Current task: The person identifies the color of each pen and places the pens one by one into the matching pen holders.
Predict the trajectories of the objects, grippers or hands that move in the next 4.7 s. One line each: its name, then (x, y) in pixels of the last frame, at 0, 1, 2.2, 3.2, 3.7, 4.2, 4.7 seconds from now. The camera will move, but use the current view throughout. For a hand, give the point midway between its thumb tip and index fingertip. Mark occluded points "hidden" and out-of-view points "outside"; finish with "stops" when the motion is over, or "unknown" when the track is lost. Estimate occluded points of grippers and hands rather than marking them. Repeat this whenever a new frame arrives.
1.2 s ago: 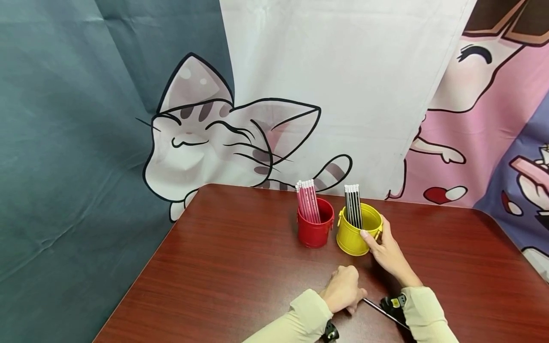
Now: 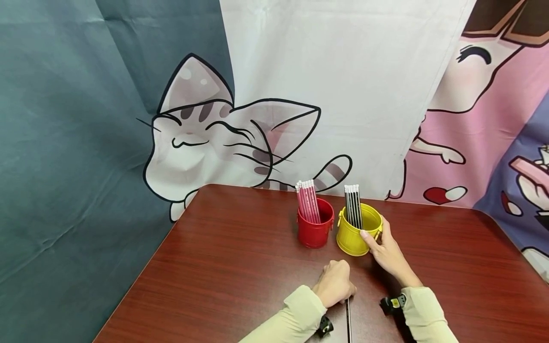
black pen with white tip: (349, 319) (345, 317) (342, 275) (345, 255) (345, 247) (345, 217) (350, 194)
left hand: (350, 292) (351, 286) (349, 245) (350, 240) (348, 229) (350, 196) (355, 172)

